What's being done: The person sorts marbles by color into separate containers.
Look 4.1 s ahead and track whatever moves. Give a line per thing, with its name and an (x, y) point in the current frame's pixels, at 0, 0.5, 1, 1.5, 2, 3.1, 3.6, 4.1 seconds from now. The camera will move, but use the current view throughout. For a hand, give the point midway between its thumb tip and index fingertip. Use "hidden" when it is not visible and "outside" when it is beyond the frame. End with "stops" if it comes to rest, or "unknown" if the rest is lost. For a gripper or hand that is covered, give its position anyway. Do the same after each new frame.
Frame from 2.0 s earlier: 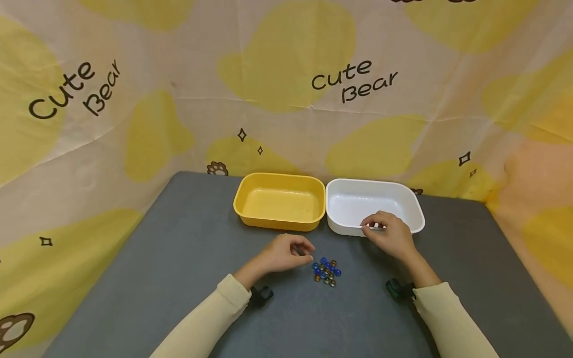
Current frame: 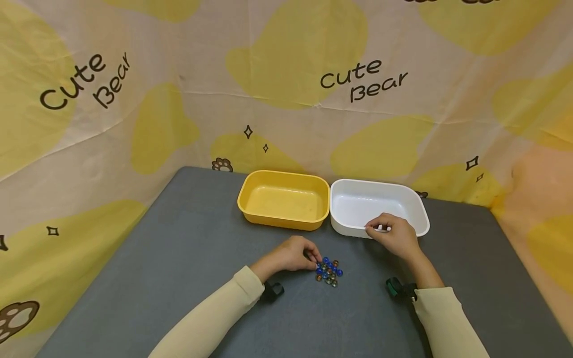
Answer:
light blue glass marble: (319, 265) (317, 257) (304, 227) (293, 197) (289, 195) (288, 195) (286, 199) hidden
left hand: (315, 267) (312, 259) (300, 231) (288, 202) (284, 197) (282, 197) (281, 200) (283, 193)

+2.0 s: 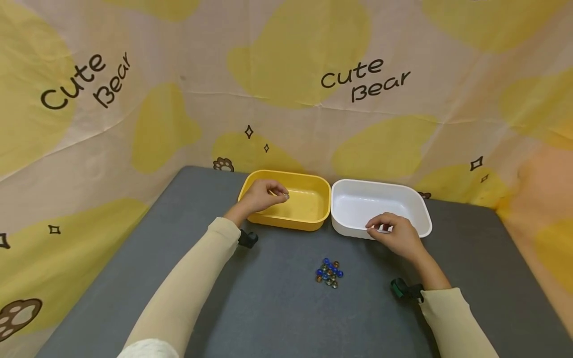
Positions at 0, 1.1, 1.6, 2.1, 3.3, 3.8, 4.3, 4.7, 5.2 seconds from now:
light blue glass marble: (287, 196) (286, 196) (284, 200) hidden (313, 205) stops
left hand: (284, 197) (282, 197) (282, 200) (283, 194) (299, 217) (314, 241) (322, 257) stops

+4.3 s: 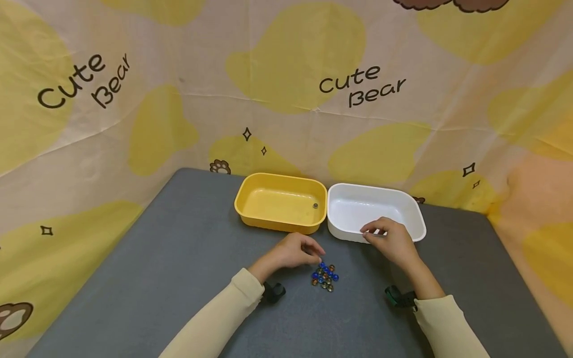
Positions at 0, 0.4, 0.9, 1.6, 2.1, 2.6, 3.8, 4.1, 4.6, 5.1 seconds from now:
blue glass marble: (322, 265) (324, 265) (323, 265) (324, 265) (324, 263) (321, 251) (304, 207) (300, 202) (297, 200) (292, 204)
left hand: (318, 260) (320, 263) (320, 264) (320, 265) (319, 264) (317, 252) (301, 210) (296, 205) (292, 205) (289, 208)

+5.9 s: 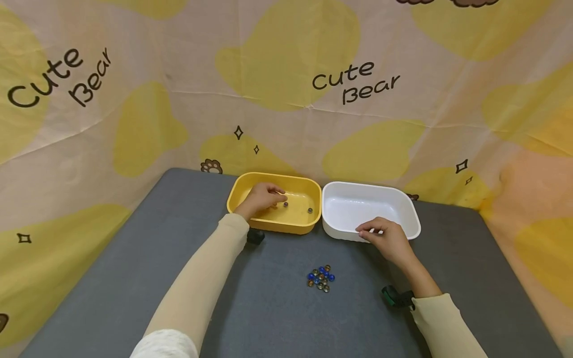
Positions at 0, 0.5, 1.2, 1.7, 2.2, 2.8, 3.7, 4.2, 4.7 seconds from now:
left hand: (283, 197) (286, 199) (301, 232) (308, 262) (309, 277) (309, 277) (308, 277) (308, 277) (308, 272)

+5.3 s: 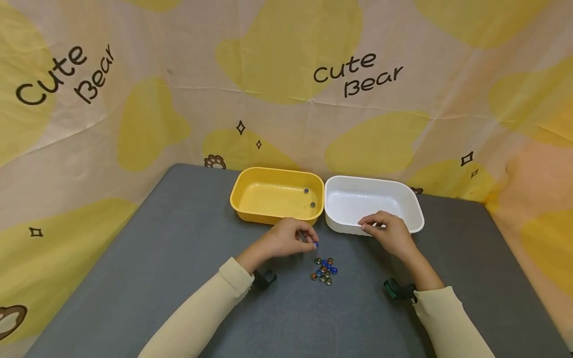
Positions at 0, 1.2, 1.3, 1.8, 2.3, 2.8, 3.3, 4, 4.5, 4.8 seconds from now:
blue glass marble: (316, 244) (299, 206) (296, 204) (294, 200) (290, 201) (290, 199) (291, 196) (293, 190) stops
left hand: (312, 246) (296, 208) (293, 206) (291, 202) (288, 200) (287, 198) (287, 197) (292, 206) (301, 221) (308, 233)

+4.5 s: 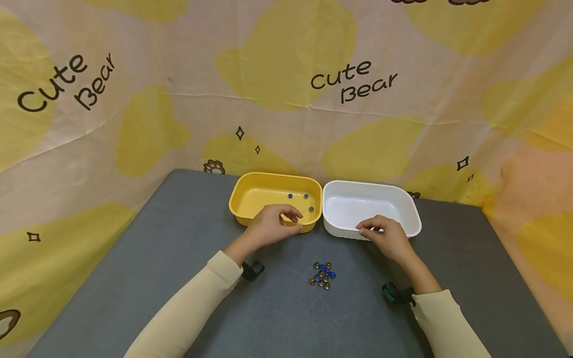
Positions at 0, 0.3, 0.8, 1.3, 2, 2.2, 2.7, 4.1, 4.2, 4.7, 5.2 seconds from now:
blue glass marble: (322, 266) (322, 266) (322, 266) (324, 267) (325, 269) (325, 269) (325, 269) (320, 235) (318, 233) (309, 215) (296, 203)
left hand: (298, 225) (306, 237) (317, 254) (321, 267) (321, 270) (321, 270) (321, 271) (316, 238) (314, 234) (306, 218) (293, 205)

